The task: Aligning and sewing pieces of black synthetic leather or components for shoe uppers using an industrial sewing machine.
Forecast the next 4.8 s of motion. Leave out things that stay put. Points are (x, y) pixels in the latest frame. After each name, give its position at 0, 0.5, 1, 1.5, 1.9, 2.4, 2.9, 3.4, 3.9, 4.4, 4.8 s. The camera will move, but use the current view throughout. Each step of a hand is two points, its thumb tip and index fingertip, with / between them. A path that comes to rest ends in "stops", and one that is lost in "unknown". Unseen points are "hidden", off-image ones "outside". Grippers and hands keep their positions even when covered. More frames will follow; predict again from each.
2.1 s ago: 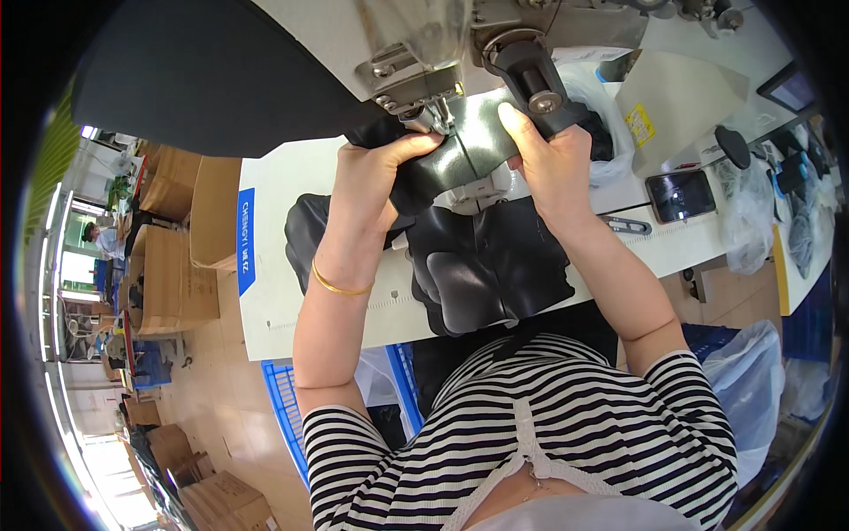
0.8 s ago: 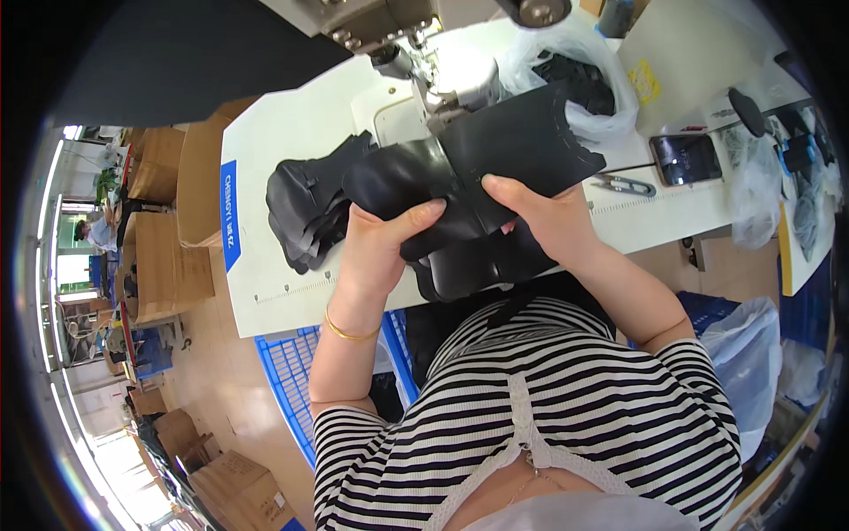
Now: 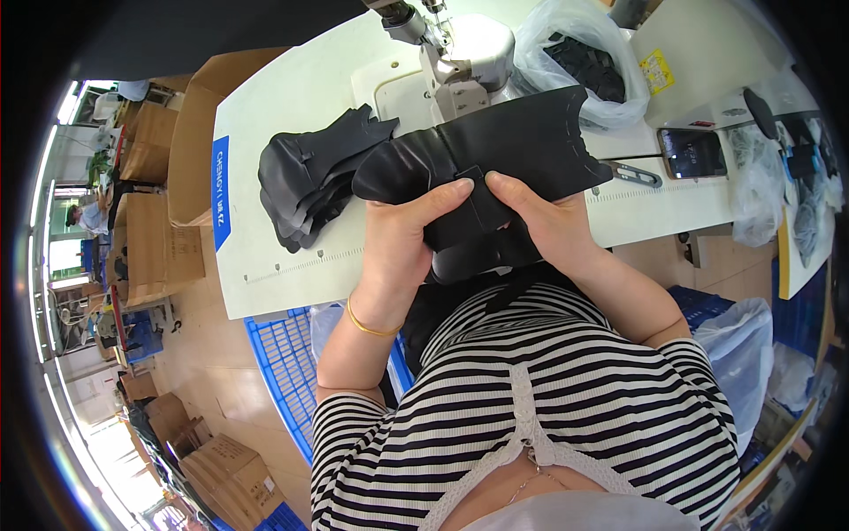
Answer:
black leather shoe upper piece: (475, 173) (476, 177) (477, 177) (483, 178) (485, 176) (468, 159) (449, 102) (448, 66) stops
left hand: (465, 185)/(453, 150) (436, 164)/(426, 143) (468, 190)/(452, 163) (461, 179)/(445, 153) (473, 192)/(456, 167) (458, 179)/(432, 141) (429, 114)/(423, 91) (423, 59)/(414, 49) stops
right hand: (496, 180)/(490, 157) (492, 181)/(491, 155) (495, 187)/(494, 159) (498, 185)/(500, 156) (498, 185)/(501, 157) (520, 154)/(510, 146) (530, 102)/(514, 121) (530, 40)/(509, 63) (524, 40)/(515, 57) (527, 39)/(517, 53) (528, 46)/(508, 67)

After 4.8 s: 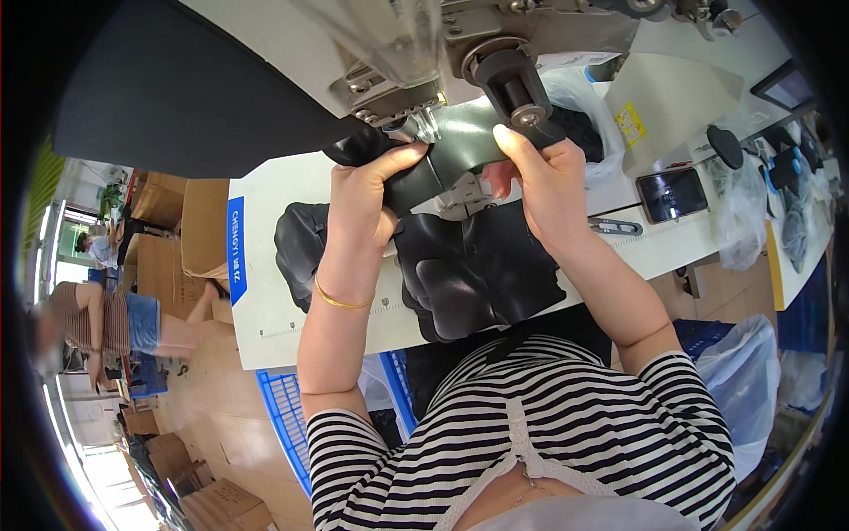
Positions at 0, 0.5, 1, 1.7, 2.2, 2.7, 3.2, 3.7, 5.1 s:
black leather shoe upper piece: (440, 151) (437, 154) (410, 229) (325, 228) stops
black leather shoe upper piece: (483, 276) (483, 276) (483, 276) (455, 261) (481, 267) (475, 268) (475, 268) (473, 265) (486, 271)
small black strip: hidden hidden hidden hidden hidden (573, 124) (481, 288) (474, 283) (488, 281)
left hand: (413, 143)/(410, 133) (381, 129)/(382, 118) (352, 221)/(356, 211) (389, 269)/(374, 249) (445, 258)/(438, 252) (452, 266)/(439, 254) (450, 279)/(443, 258) (465, 285)/(464, 279) (474, 281)/(464, 262)
right hand: (504, 132)/(488, 153) (496, 132)/(484, 157) (476, 225)/(468, 235) (466, 289)/(455, 267) (563, 141)/(564, 133) (575, 125)/(578, 120) (489, 293)/(488, 305) (473, 291)/(497, 304) (503, 282)/(494, 264)

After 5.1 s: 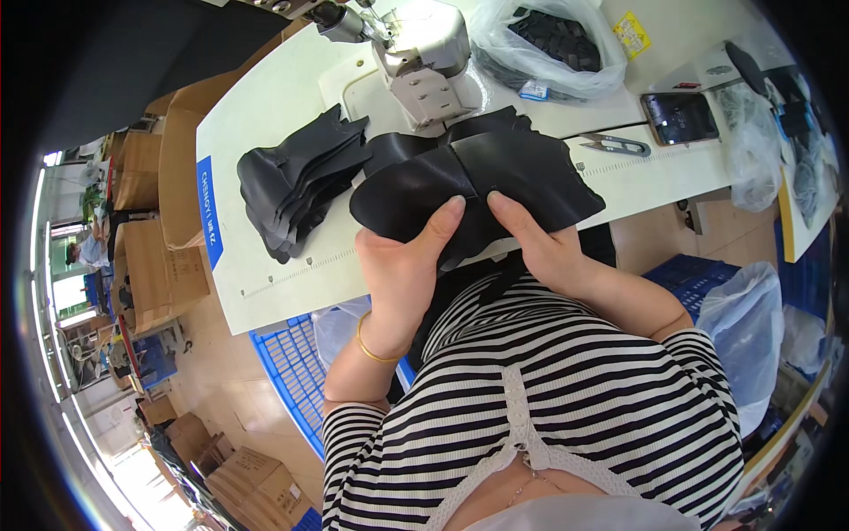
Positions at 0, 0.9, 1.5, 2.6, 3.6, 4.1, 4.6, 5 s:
black leather shoe upper piece: (471, 190) (480, 189) (442, 117) (409, 60) (413, 53) (409, 55) (438, 135) (444, 145)
small black strip: (475, 203) (482, 203) (431, 130) hidden hidden hidden (444, 161) (444, 153)
left hand: (458, 204)/(444, 182) (473, 202)/(459, 174) (418, 135)/(407, 108) (382, 55)/(370, 45) (371, 50)/(363, 40) (345, 60)/(352, 55) (431, 168)/(417, 134) (436, 164)/(419, 134)
right hand: (494, 204)/(481, 183) (492, 206)/(486, 177) (507, 98)/(495, 88) (461, 14)/(446, 28) (447, 9)/(448, 23) (449, 6)/(449, 23) (468, 141)/(463, 116) (472, 158)/(467, 125)

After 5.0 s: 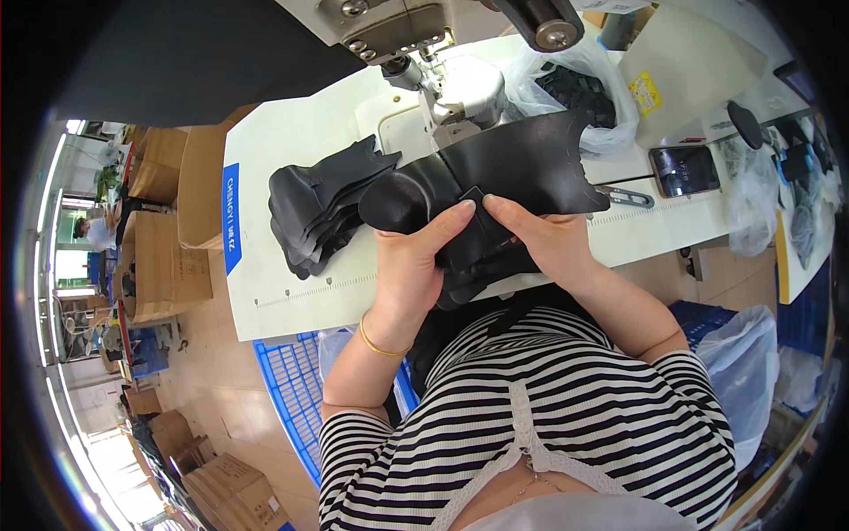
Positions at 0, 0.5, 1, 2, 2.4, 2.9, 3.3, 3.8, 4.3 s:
black leather shoe upper piece: (474, 190) (467, 193) (469, 193) (469, 192) (457, 179) (441, 113) (441, 107) stops
small black strip: (472, 196) (468, 202) (470, 202) (469, 200) (452, 186) hidden hidden hidden hidden
left hand: (465, 206)/(452, 177) (463, 213)/(447, 182) (460, 209)/(448, 183) (461, 212)/(447, 182) (445, 195)/(434, 162) (419, 101)/(419, 92) (418, 98)/(414, 86) (417, 100)/(413, 89) (409, 94)/(410, 86)
right hand: (496, 203)/(494, 174) (489, 208)/(489, 181) (489, 212)/(487, 182) (487, 211)/(488, 176) (516, 170)/(505, 171) (508, 80)/(500, 79) (504, 76)/(495, 77) (502, 77)/(495, 77) (497, 72)/(489, 73)

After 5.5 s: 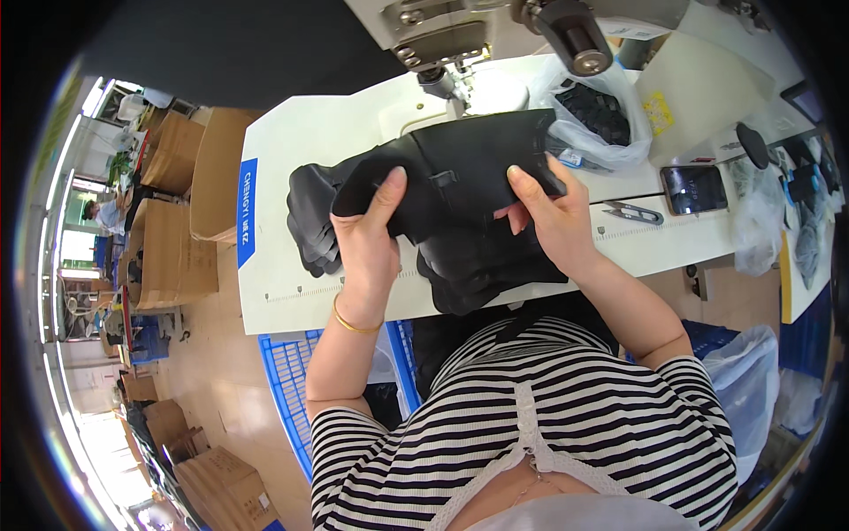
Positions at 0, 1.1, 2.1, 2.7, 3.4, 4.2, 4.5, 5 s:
black leather shoe upper piece: (448, 175) (348, 185) stops
black leather shoe upper piece: (484, 252) (494, 227) (496, 226) (490, 235) (495, 232) (512, 241) (520, 241) (530, 243)
small black strip: (443, 178) (341, 186) stops
small black strip: hidden hidden (558, 157) (501, 240) (483, 222) (509, 255) (506, 251) (520, 255)
left hand: (394, 174)/(386, 158) (458, 239)/(422, 204) (463, 227)/(428, 206) (446, 208)/(436, 209) (474, 219)/(477, 221) (499, 253)/(492, 233) (497, 252)/(488, 232) (508, 262)/(499, 228)
right hand: (514, 175)/(505, 173) (487, 250)/(481, 196) (566, 159)/(565, 152) (512, 242)/(506, 242) (498, 228)/(495, 227) (533, 242)/(518, 231) (531, 255)/(529, 221) (532, 257)/(532, 225)

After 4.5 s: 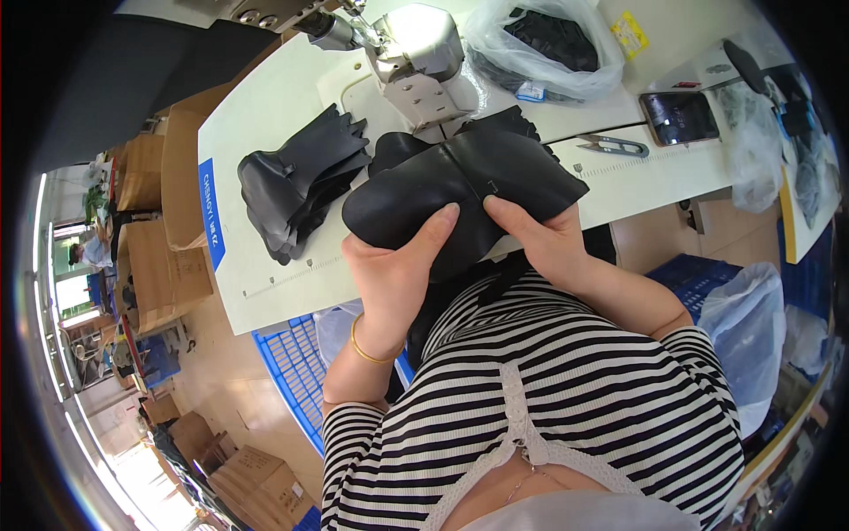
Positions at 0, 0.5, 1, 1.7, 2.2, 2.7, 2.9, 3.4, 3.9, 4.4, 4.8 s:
black leather shoe upper piece: (464, 196) (476, 197) (478, 198) (477, 196) (464, 192) (467, 194) (451, 181) (407, 80) (403, 67) stops
small black strip: (460, 207) (479, 209) (481, 210) (479, 211) (462, 201) (463, 202) (448, 185) (394, 77) hidden hidden hidden
left hand: (450, 210)/(436, 189) (465, 219)/(448, 183) (467, 209)/(452, 183) (469, 208)/(453, 182) (455, 201)/(438, 172) (454, 200)/(432, 167) (439, 182)/(416, 151) (382, 82)/(372, 68) (371, 58)/(361, 50) (365, 63)/(361, 45) (361, 57)/(357, 42)
right hand: (492, 207)/(483, 169) (495, 209)/(489, 172) (494, 212)/(490, 176) (496, 210)/(489, 180) (508, 186)/(491, 171) (516, 187)/(500, 165) (507, 159)/(487, 143) (462, 50)/(451, 52) (456, 25)/(439, 47) (450, 19)/(447, 61) (447, 24)/(451, 64)

